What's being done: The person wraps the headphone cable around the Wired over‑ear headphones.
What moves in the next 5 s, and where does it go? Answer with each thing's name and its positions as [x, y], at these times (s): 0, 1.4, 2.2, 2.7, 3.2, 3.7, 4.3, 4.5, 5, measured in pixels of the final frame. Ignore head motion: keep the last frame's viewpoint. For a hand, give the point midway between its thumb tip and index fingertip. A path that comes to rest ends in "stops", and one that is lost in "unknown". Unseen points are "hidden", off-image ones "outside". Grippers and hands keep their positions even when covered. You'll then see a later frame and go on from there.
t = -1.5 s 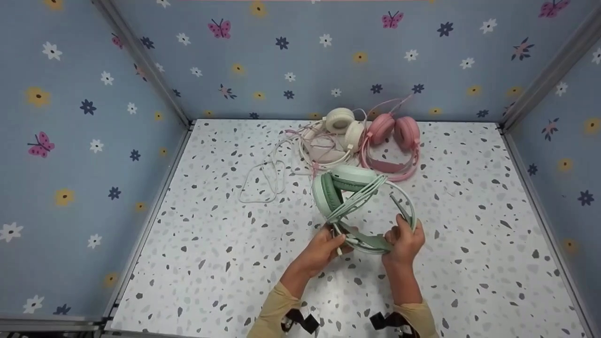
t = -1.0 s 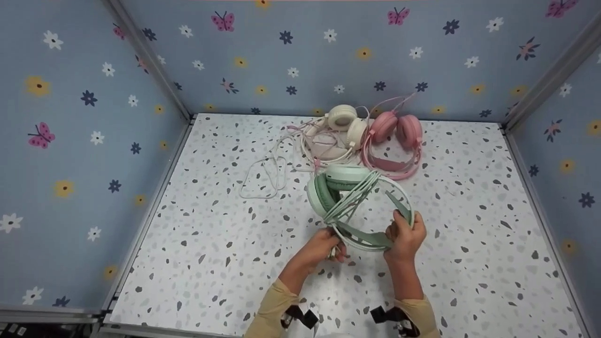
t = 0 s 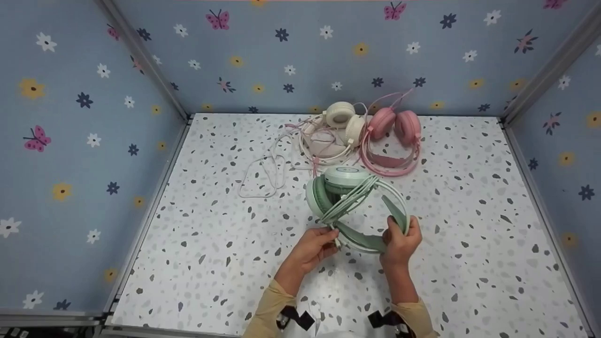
mint green over-ear headphones: [357, 207] [352, 202] [279, 173] [241, 146] stops
left hand: [332, 228] [329, 216] [255, 186] [221, 158] [218, 157] [218, 164] [226, 188] [251, 206] [287, 239]
right hand: [386, 216] [376, 211] [375, 232] [386, 245] stops

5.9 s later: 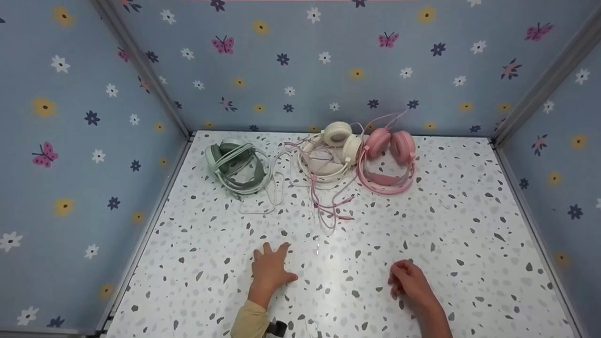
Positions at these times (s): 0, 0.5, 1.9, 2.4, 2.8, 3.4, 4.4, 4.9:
pink over-ear headphones: [387, 161] [387, 161] [389, 170] [397, 178] [397, 191] [388, 225] [409, 208] [398, 201]
left hand: [286, 256] [286, 255] [285, 254] [285, 255] [285, 255] [285, 249] [325, 197] [333, 200]
right hand: [384, 263] [378, 247] [369, 194] [387, 191] [404, 195] [424, 217] [454, 205] [439, 205]

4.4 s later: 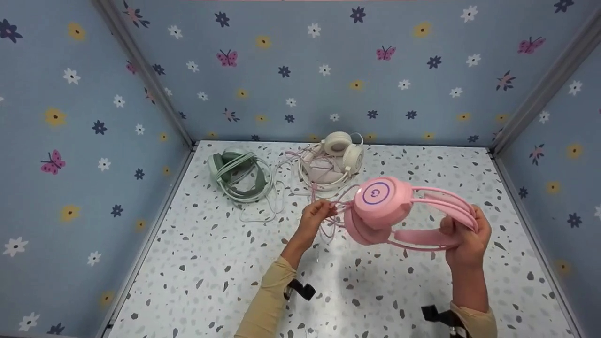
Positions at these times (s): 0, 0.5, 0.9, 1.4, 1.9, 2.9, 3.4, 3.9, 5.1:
pink over-ear headphones: [407, 214] [396, 207] [375, 215] [380, 214] [387, 209] [400, 206] [385, 226] [362, 239] [363, 233]
right hand: [451, 211] [436, 211] [415, 218] [420, 213] [422, 210] [429, 206] [408, 216] [390, 225] [412, 230]

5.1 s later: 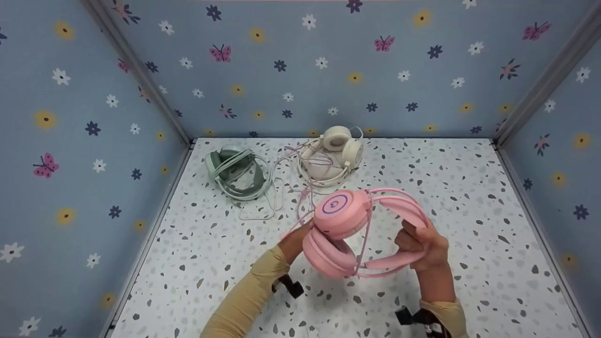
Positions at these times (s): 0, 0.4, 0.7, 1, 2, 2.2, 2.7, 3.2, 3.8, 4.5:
pink over-ear headphones: [362, 232] [373, 215] [384, 208] [407, 197] [389, 212] [385, 217] [364, 228] [359, 246] [352, 248] [381, 210]
right hand: [412, 228] [418, 215] [428, 210] [449, 204] [423, 205] [414, 209] [399, 217] [400, 230] [403, 231] [425, 215]

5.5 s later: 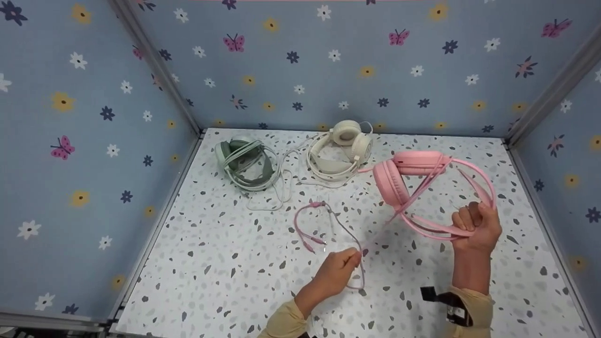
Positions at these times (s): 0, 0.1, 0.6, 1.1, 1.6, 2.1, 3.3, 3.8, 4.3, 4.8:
pink over-ear headphones: [432, 191] [432, 191] [448, 187] [421, 201] [392, 219] [379, 235] [390, 206] [412, 197] [449, 183] [441, 188]
left hand: [350, 256] [350, 256] [344, 263] [340, 238] [349, 203] [354, 176] [351, 221] [355, 244] [347, 262] [339, 261]
right hand: [471, 205] [474, 205] [482, 201] [450, 200] [421, 209] [408, 223] [440, 208] [458, 205] [487, 202] [480, 205]

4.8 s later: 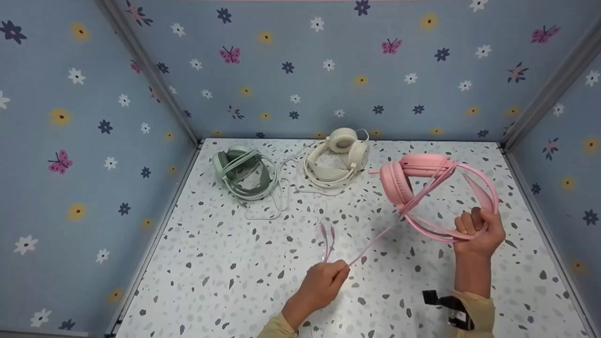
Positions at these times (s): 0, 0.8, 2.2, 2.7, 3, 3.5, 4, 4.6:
pink over-ear headphones: [437, 194] [398, 216] [357, 261] [356, 267] [364, 245] [371, 234] [377, 227] [383, 222]
left hand: [337, 270] [334, 232] [347, 209] [343, 225] unknown
right hand: [475, 211] [428, 210] [393, 247] [402, 248] [409, 239] [414, 231] [419, 230] [424, 233]

